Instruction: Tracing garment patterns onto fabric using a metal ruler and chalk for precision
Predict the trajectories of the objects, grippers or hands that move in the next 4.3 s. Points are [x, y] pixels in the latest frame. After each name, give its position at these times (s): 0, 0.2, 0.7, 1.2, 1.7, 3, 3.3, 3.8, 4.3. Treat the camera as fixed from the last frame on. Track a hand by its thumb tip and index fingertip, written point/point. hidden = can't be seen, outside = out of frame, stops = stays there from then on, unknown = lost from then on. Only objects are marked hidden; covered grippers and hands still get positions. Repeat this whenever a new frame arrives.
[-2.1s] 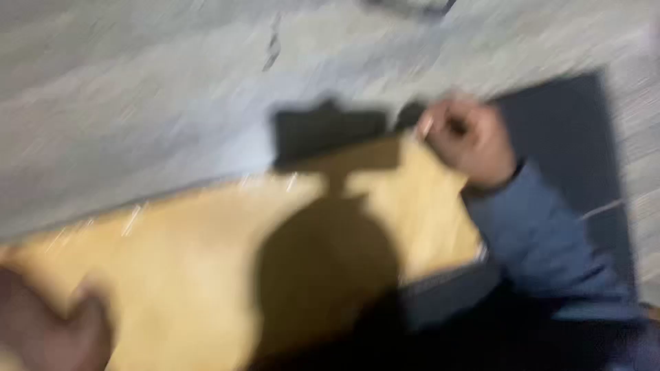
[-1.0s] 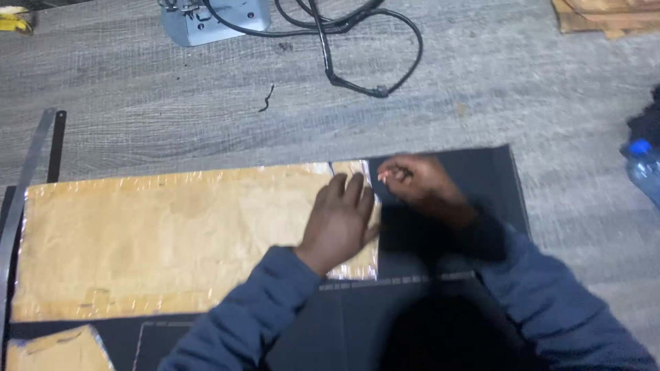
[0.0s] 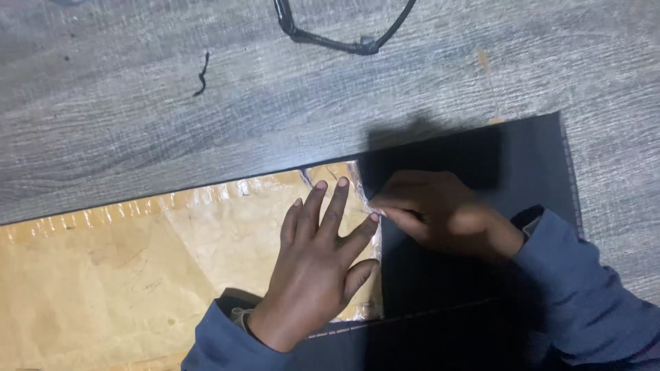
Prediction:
small orange tailor's chalk: [375, 209] [377, 212] [367, 185] [357, 157] [360, 178] [382, 191] [376, 191] [352, 181] hidden
left hand: [378, 262]/[377, 220] [375, 269]/[371, 214] [373, 276]/[360, 204] [374, 278]/[359, 219] [378, 278]/[363, 218] [388, 346]/[380, 239] [387, 284]/[365, 207] [360, 269]/[363, 228] [363, 272]/[373, 239]
right hand: [381, 213]/[373, 210] [385, 217]/[373, 212] [374, 206]/[365, 192] [353, 156]/[350, 155] [365, 178]/[356, 184] [383, 197]/[379, 191] [375, 196]/[372, 198] [358, 184]/[351, 182] [368, 228]/[371, 224]

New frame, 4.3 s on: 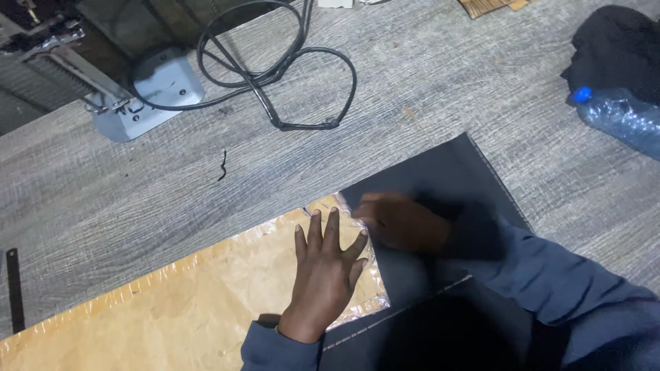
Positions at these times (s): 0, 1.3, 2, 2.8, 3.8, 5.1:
left hand: [364, 261]/[365, 235] [375, 310]/[362, 234] [376, 309]/[360, 234] outside/[352, 359] outside outside
right hand: [357, 222]/[363, 229] [399, 300]/[393, 310] [390, 307]/[386, 301] outside outside outside

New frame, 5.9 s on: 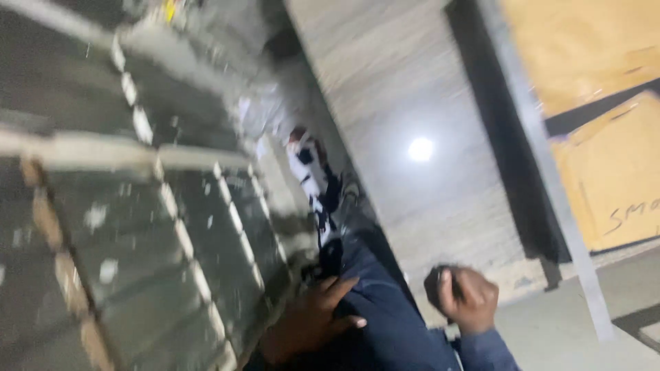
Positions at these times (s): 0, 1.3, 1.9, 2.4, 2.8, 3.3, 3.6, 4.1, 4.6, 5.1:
small orange tailor's chalk: hidden hidden hidden hidden hidden hidden [450, 162] outside outside outside
large brown paper bodice pattern: [588, 46] [588, 46] [636, 34] [628, 31] [633, 16] outside stops
left hand: [363, 319]/[358, 279] outside outside outside outside outside outside outside outside outside
right hand: [448, 272]/[449, 280] [498, 136]/[485, 142] [556, 32]/[564, 42] [556, 44]/[565, 51] [565, 30]/[575, 44] [443, 123]/[448, 125] [454, 161]/[456, 163] [507, 268]/[505, 257] outside outside

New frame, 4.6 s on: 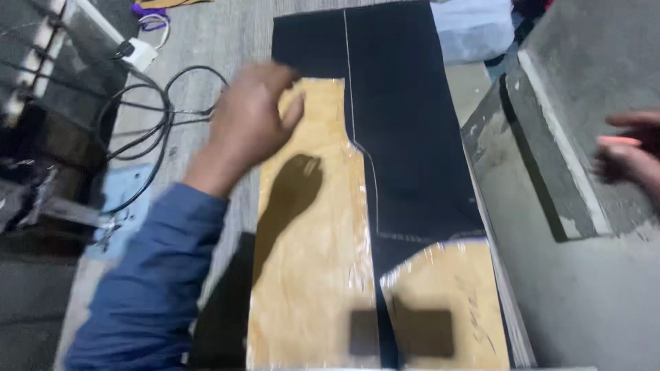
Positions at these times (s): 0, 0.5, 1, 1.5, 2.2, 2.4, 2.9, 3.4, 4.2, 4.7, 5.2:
small orange tailor's chalk: [619, 141] [350, 73] [345, 74] [341, 86] [343, 109] [343, 110] [351, 141] [356, 147] [358, 148] [356, 184] [363, 229]
left hand: [301, 92]/[290, 85] [336, 91]/[334, 88] [332, 94]/[335, 81] [327, 99]/[333, 81] [342, 114]/[335, 103] [343, 154]/[343, 141] [352, 169]/[343, 146] [352, 171]/[351, 155] [356, 222]/[355, 181] [351, 234]/[348, 181] [353, 248]/[351, 201]
right hand: [571, 129]/[571, 120] [350, 72]/[349, 75] [346, 70]/[349, 74] [342, 89]/[352, 91] [342, 111]/[343, 110] [344, 111]/[343, 110] [350, 140]/[350, 139] [354, 146]/[355, 147] [358, 149]/[360, 149] [356, 188]/[359, 187] [364, 232]/[363, 227]

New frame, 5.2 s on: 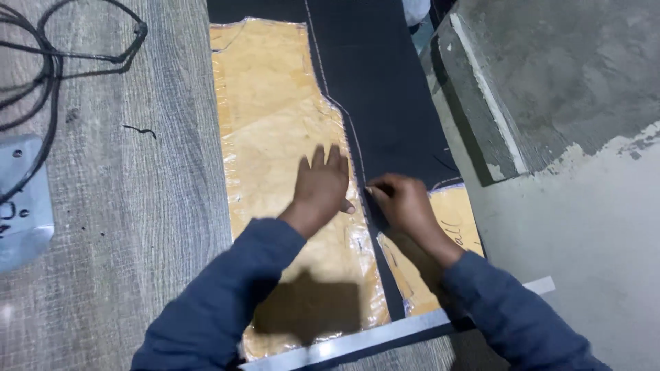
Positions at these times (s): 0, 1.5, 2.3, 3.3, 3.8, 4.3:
small orange tailor's chalk: [368, 190] [326, 304] [323, 300] hidden hidden [354, 294]
large brown paper bodice pattern: [289, 175] [231, 241] [230, 233] hidden hidden [276, 166]
left hand: [355, 212]/[346, 163] outside/[231, 358] [233, 356]/[239, 336] unknown
right hand: [370, 192]/[367, 188] [321, 305]/[333, 297] [316, 302]/[332, 295] unknown

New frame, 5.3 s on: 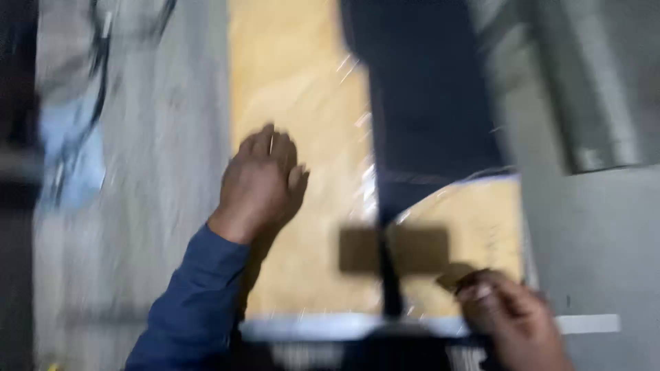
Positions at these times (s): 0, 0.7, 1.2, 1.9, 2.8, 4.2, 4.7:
small orange tailor's chalk: hidden hidden [357, 315] [361, 302] hidden hidden hidden
long metal ruler: [335, 327] [255, 356] [159, 366] [159, 366] [159, 366] [159, 366] hidden
large brown paper bodice pattern: [304, 113] [304, 113] [312, 155] [300, 163] [296, 156] [294, 157] [330, 145]
left hand: [298, 173]/[286, 143] outside/[181, 365] [187, 346]/[187, 338] [199, 328]/[186, 311] [199, 320]/[192, 300] [226, 321]/[232, 307] [343, 119]/[338, 108]
right hand: [478, 300]/[460, 291] outside/[440, 359] [354, 314]/[364, 303] [353, 302]/[371, 295] [394, 292]/[401, 296] [415, 345]/[404, 354] unknown

